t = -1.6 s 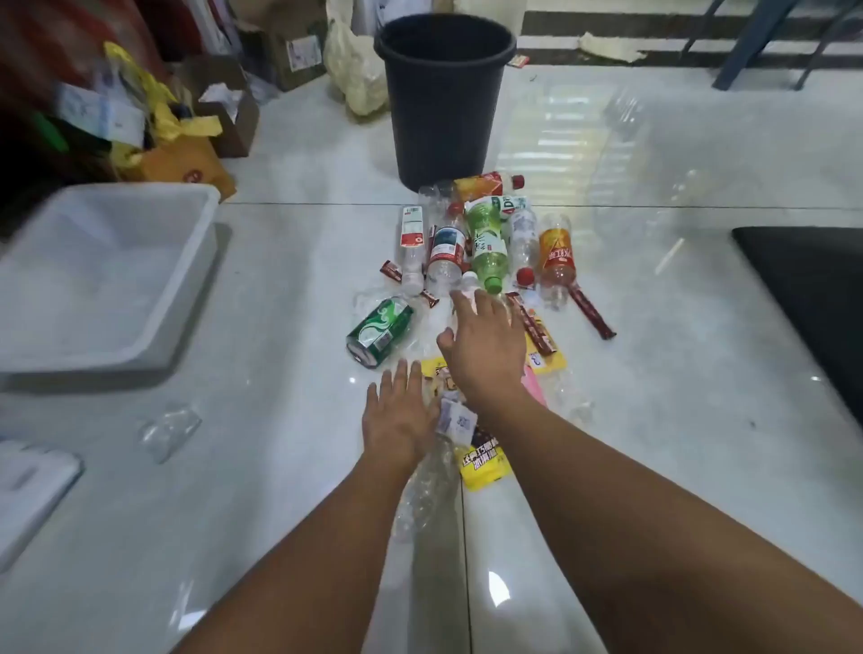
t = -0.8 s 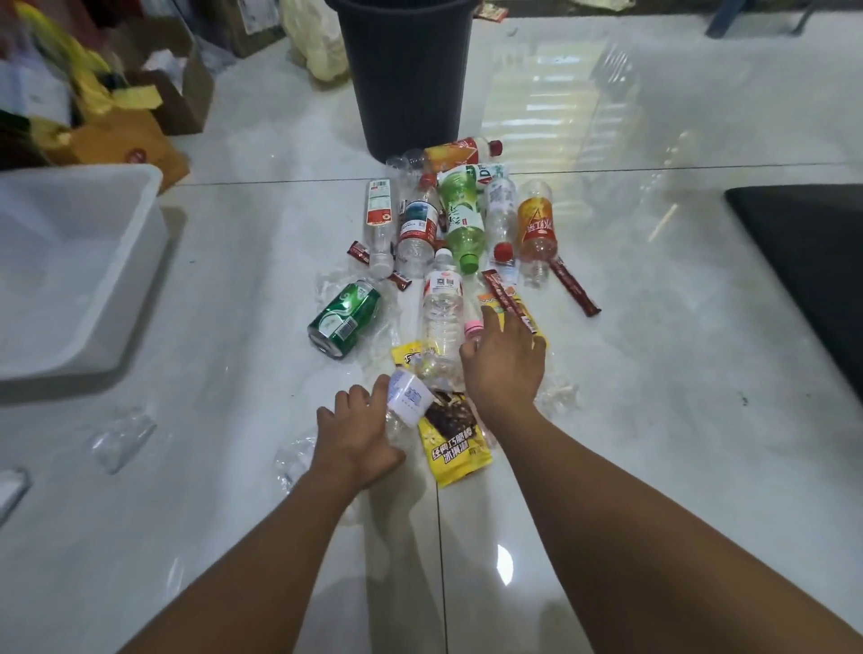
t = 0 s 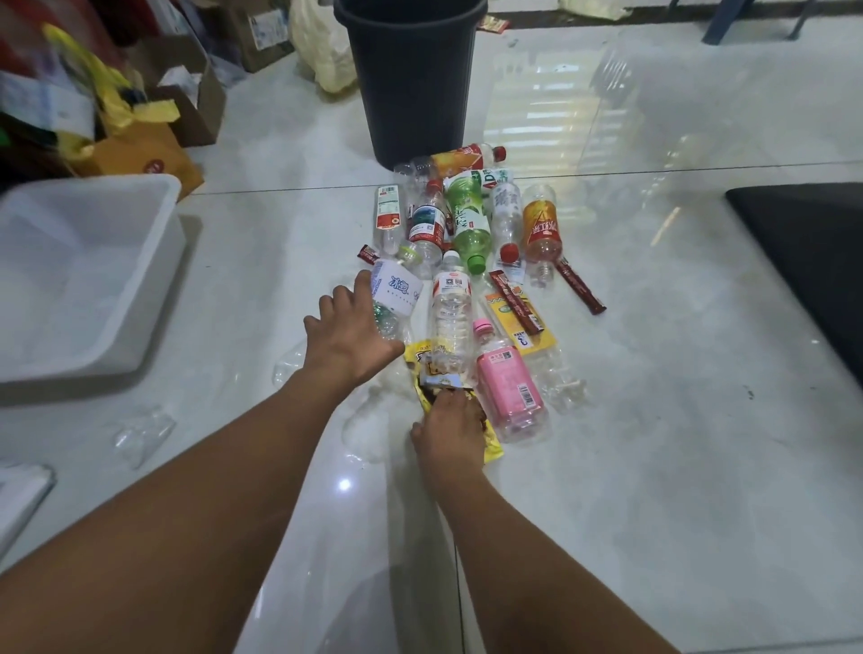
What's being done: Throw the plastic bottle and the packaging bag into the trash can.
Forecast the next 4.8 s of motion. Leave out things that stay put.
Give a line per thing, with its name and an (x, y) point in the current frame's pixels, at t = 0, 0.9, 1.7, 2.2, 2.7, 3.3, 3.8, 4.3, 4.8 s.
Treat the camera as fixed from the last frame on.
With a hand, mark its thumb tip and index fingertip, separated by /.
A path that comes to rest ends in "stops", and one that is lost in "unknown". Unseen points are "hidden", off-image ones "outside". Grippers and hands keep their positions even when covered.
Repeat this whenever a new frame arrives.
clear bottle with white and blue label: (361, 314) (350, 323) (350, 267) (330, 187) outside hidden hidden hidden hidden
yellow snack bag: (445, 390) (433, 394) (434, 337) (452, 208) outside hidden hidden hidden hidden
left hand: (399, 338)/(363, 270) (386, 350)/(354, 281) (402, 292)/(352, 210) (374, 233)/(334, 129) outside unknown
right hand: (428, 418)/(445, 394) (425, 435)/(473, 375) (429, 362)/(462, 325) (457, 240)/(489, 196) outside unknown

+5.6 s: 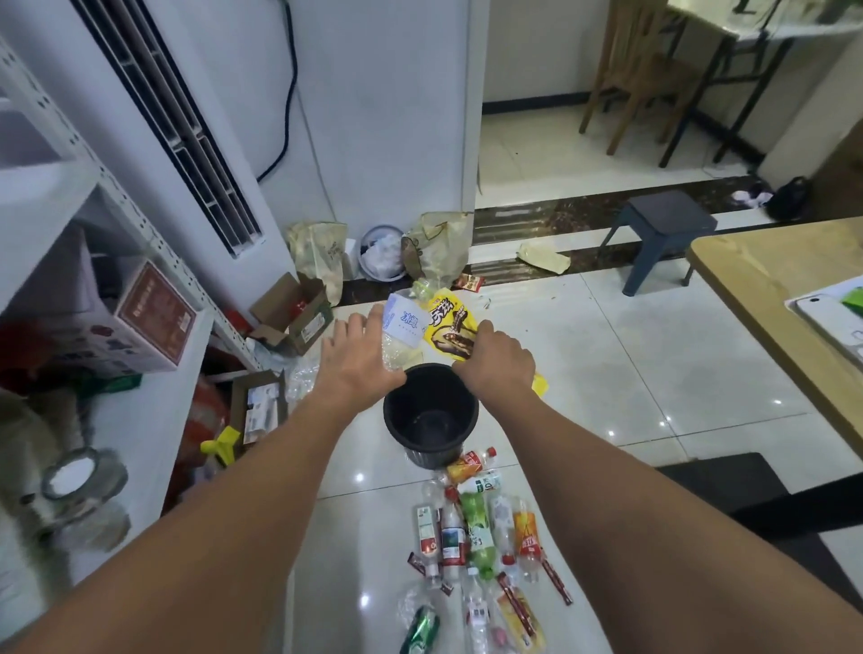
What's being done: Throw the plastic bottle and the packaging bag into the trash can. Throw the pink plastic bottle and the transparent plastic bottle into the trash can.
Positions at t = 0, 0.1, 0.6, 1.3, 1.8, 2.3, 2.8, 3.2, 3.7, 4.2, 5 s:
clear bottle with white and blue label: (375, 338) (385, 347) (413, 402) (436, 418) hidden hidden hidden hidden hidden hidden hidden
yellow snack bag: (456, 329) (455, 332) (466, 385) (470, 394) (438, 406) (421, 427) hidden hidden hidden hidden hidden
left hand: (405, 368)/(376, 301) (410, 372)/(385, 313) (429, 416)/(410, 379) (442, 423)/(430, 384) (415, 415)/(407, 399) (405, 418)/(396, 403) (424, 431)/(415, 406) (437, 447)/(429, 424) (446, 498)/(436, 476) (452, 568)/(445, 544) (482, 611)/(472, 583)
right hand: (460, 361)/(481, 339) (459, 360)/(478, 341) (472, 402)/(482, 387) (476, 408)/(485, 394) (443, 419)/(451, 398) (416, 423)/(434, 395) (438, 432)/(443, 407) (461, 447)/(459, 425) (473, 496)/(465, 475) (477, 568)/(479, 545) (503, 636)/(510, 612)

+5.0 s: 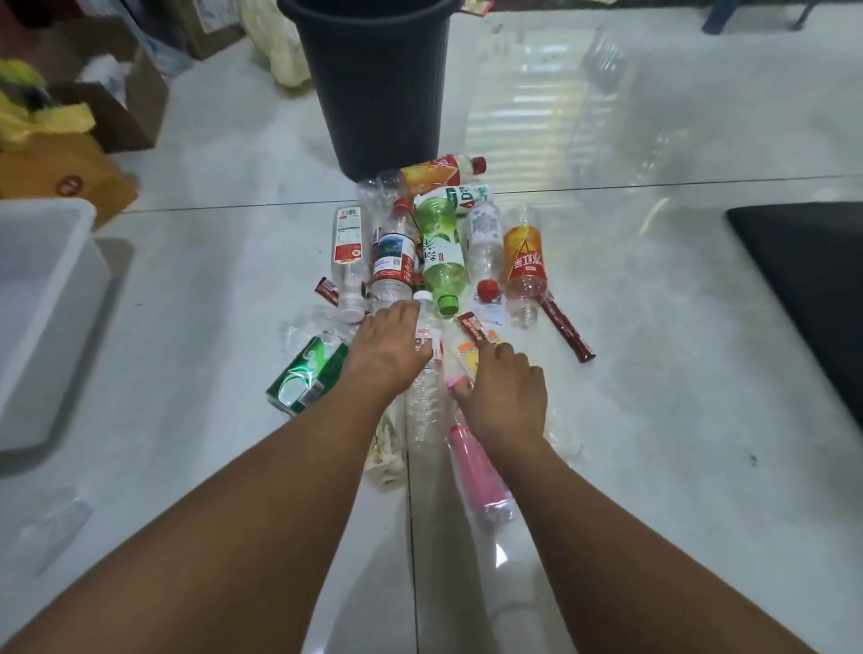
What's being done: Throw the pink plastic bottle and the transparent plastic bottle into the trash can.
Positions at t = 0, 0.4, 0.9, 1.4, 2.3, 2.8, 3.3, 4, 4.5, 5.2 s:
pink plastic bottle: (477, 463) (477, 459) (470, 429) (510, 298) (497, 299) (498, 278) (461, 183) outside outside outside
clear bottle with white cap and red-white label: (426, 378) (426, 378) (426, 378) (408, 376) (417, 342) (413, 318) (351, 241) (277, 63) (313, 0) outside
left hand: (429, 335)/(415, 294) (431, 331)/(413, 290) (424, 323)/(408, 283) (444, 338)/(428, 299) (450, 379)/(417, 307) (422, 355)/(406, 283) (320, 262)/(347, 172) (221, 57)/outside outside outside
right hand: (464, 372)/(483, 342) (452, 428)/(488, 400) (450, 425)/(489, 372) (485, 322)/(529, 280) (481, 322)/(515, 270) (481, 299)/(521, 245) (446, 212)/(485, 133) outside outside outside

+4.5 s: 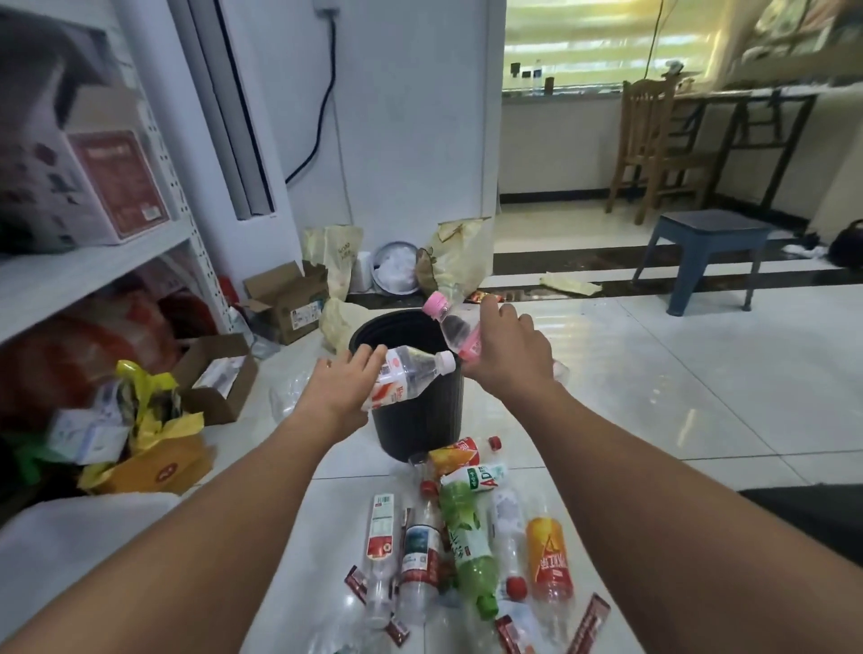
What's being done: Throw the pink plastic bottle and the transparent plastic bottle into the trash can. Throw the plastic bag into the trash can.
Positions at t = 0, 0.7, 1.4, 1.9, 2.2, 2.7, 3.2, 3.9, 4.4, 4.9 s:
pink plastic bottle: (473, 334) (432, 305) (427, 316) (413, 366) (425, 372) (425, 372) (425, 372) hidden hidden hidden
clear bottle with white cap and red-white label: (374, 380) (353, 337) (350, 333) (330, 338) (351, 332) (402, 329) (413, 351) (397, 359) stops
left hand: (365, 406)/(382, 338) (348, 356)/(361, 306) (349, 348)/(355, 307) (333, 355)/(338, 310) (354, 348)/(359, 304) (403, 348)/(410, 297) (415, 354)/(408, 316) (421, 389)/(409, 351) (418, 430)/(393, 383) (411, 528)/(395, 474)
right hand: (463, 356)/(483, 297) (418, 319)/(439, 280) (416, 329)/(433, 295) (409, 342)/(424, 307) (423, 320)/(427, 314) (451, 306)/(455, 300) (441, 319)/(443, 309) (445, 374)/(452, 350) (441, 430)/(446, 388) (436, 503)/(449, 459)

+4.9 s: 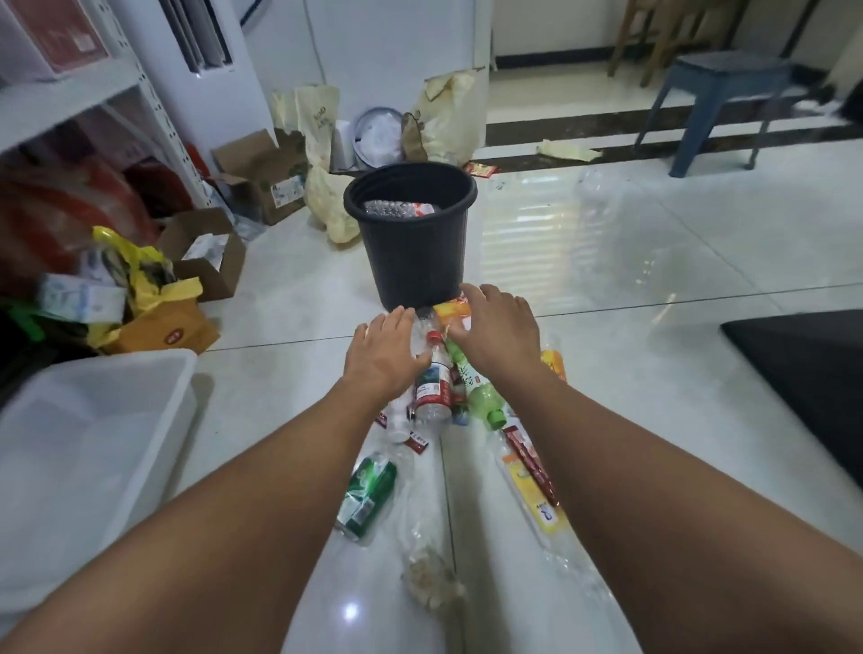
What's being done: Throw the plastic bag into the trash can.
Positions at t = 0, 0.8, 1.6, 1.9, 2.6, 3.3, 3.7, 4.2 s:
clear plastic bag: (411, 492) (411, 492) (411, 492) (411, 492) (469, 535) (481, 464) (449, 484) (427, 506)
left hand: (430, 343)/(410, 300) (447, 493)/(427, 443) (466, 555)/(428, 484) (473, 576)/(427, 489) (474, 512)/(485, 509) (480, 450)/(458, 431) (429, 431)/(425, 424) (400, 436)/(400, 431)
right hand: (454, 316)/(465, 279) (460, 413)/(466, 384) (464, 430)/(468, 396) (468, 429)/(472, 397) (472, 429)/(475, 393) (484, 406)/(490, 372) (484, 441)/(489, 401) (460, 539)/(462, 494)

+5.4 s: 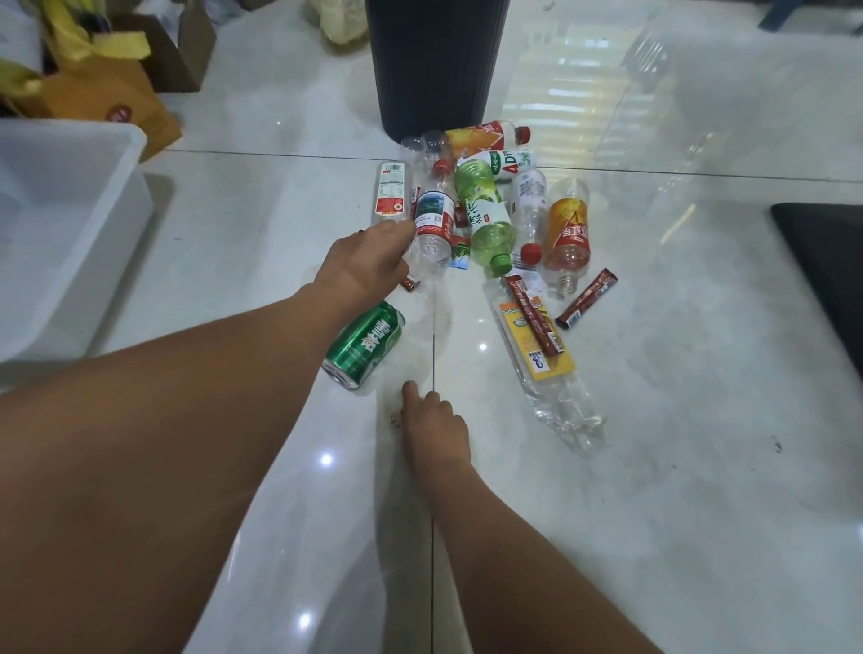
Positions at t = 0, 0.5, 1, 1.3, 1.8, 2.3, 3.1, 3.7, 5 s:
clear plastic bag: (418, 294) (436, 255) (519, 82) (585, 3) outside outside outside outside hidden
crumpled cartoon-print wrapper: (401, 419) (456, 299) outside outside outside outside outside outside outside
left hand: (395, 250)/(397, 246) (410, 233)/(416, 228) (486, 25)/(493, 11) outside outside outside outside outside outside
right hand: (419, 417)/(410, 383) (468, 306)/(463, 271) (635, 59)/(629, 12) outside outside outside outside outside outside

